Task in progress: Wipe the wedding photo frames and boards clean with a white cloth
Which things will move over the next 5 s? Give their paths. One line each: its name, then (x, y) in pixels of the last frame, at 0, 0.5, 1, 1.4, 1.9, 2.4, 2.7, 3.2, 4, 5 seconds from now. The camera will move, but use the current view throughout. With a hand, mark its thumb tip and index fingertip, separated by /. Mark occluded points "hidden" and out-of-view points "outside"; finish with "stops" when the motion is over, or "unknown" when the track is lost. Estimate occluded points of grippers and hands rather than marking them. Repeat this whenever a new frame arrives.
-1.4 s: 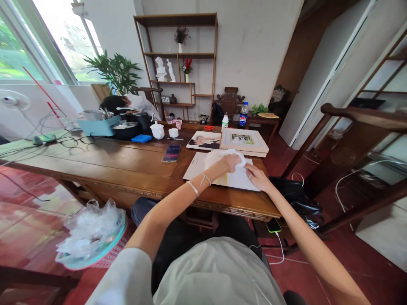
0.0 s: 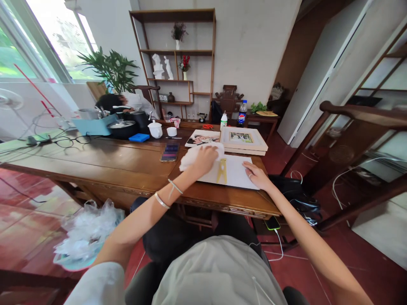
white cloth: (198, 156) (197, 156) (194, 167) (200, 156) (195, 169) (207, 163) (208, 172) (215, 156) (226, 158) (214, 173)
left hand: (209, 159)/(215, 160) (215, 166)/(208, 166) (210, 183)/(206, 185) (216, 165)/(213, 167) (215, 180)/(209, 183) (223, 174)/(219, 176) (228, 189)/(222, 188) (233, 160)/(229, 160) (243, 168)/(242, 164) (221, 188)/(229, 186)
right hand: (246, 171)/(240, 165) (246, 171)/(240, 165) (246, 171)/(240, 165) (246, 171)/(240, 165) (246, 171)/(240, 166) (246, 171)/(240, 166) (246, 170)/(240, 166) (247, 171)/(240, 166) (247, 171)/(240, 167) (253, 166)/(249, 163)

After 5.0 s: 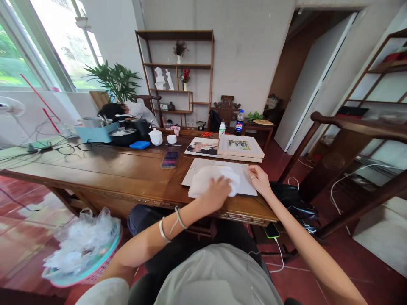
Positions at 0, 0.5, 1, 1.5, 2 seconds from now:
white cloth: (213, 180) (224, 171) (195, 175) (181, 170) (181, 171)
dark wedding photo board with white back: (221, 176) (221, 176) (221, 176) (224, 180) (232, 198)
left hand: (220, 194)/(227, 192) (237, 187)/(238, 187) (189, 189)/(202, 187) (178, 181)/(187, 184) (179, 181)/(179, 184)
right hand: (250, 172)/(247, 170) (251, 168)/(247, 166) (229, 180)/(225, 168) (211, 208)/(212, 181) (236, 210)/(224, 204)

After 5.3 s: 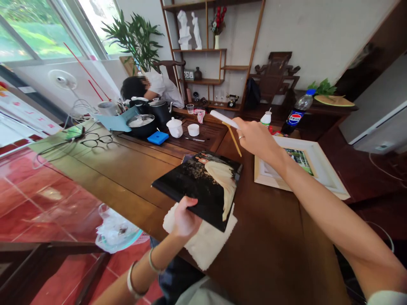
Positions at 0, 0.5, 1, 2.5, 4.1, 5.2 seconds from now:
white couple portrait photo board: (229, 121) (245, 118) (235, 126) (232, 149) stops
framed garden wedding photo: (299, 165) (299, 165) (299, 165) (299, 165) (294, 163) (322, 160)
right hand: (243, 132)/(235, 124) (259, 129)/(251, 119) (251, 135)/(240, 125) (232, 164)/(220, 151) (326, 163)/(326, 158) (373, 180)/(370, 185)

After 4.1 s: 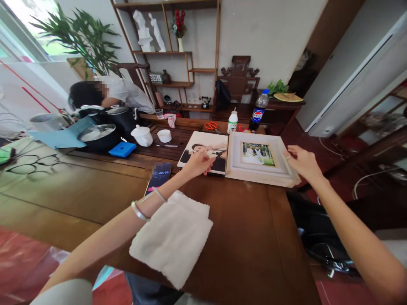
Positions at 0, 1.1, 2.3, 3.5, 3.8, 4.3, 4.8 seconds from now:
white cloth: (173, 236) (173, 236) (173, 236) (176, 230) (183, 228) (197, 230) (190, 221)
framed garden wedding photo: (259, 157) (278, 152) (270, 255) (258, 235) (247, 236) (242, 236) (234, 238)
left hand: (217, 159)/(211, 170) (238, 147)/(232, 147) (223, 237)/(217, 231) (185, 232)/(195, 226) (186, 227)/(195, 224) (202, 235)/(214, 225) (197, 227)/(206, 218)
right hand: (284, 152)/(284, 148) (315, 162)/(314, 166) (311, 253)/(309, 247) (295, 243)/(292, 217) (282, 240)/(280, 215) (269, 233)/(260, 218) (265, 238)/(253, 223)

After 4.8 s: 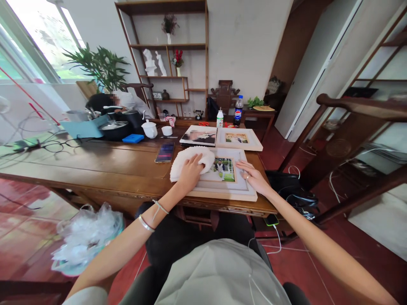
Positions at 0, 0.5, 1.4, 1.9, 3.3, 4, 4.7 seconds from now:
white cloth: (192, 162) (192, 141) (198, 168) (199, 168) (214, 165) (203, 154) (195, 145)
left hand: (196, 171)/(203, 168) (193, 151)/(201, 145) (208, 181)/(211, 176) (208, 180)/(213, 176) (230, 179)/(231, 172) unknown

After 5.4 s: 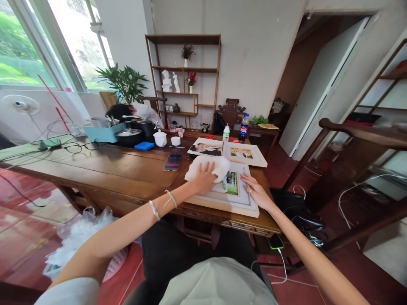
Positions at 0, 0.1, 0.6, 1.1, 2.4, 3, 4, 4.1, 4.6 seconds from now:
white cloth: (207, 168) (206, 161) (196, 183) (201, 163) (209, 167) (212, 177) (222, 180) (218, 174) (234, 163)
left hand: (214, 183)/(215, 178) (214, 175)/(214, 170) (211, 198)/(211, 196) (216, 174)/(213, 169) (219, 179)/(221, 176) (227, 192)/(228, 187) (238, 196)/(238, 192) (233, 190)/(234, 184) (234, 173)/(239, 173)

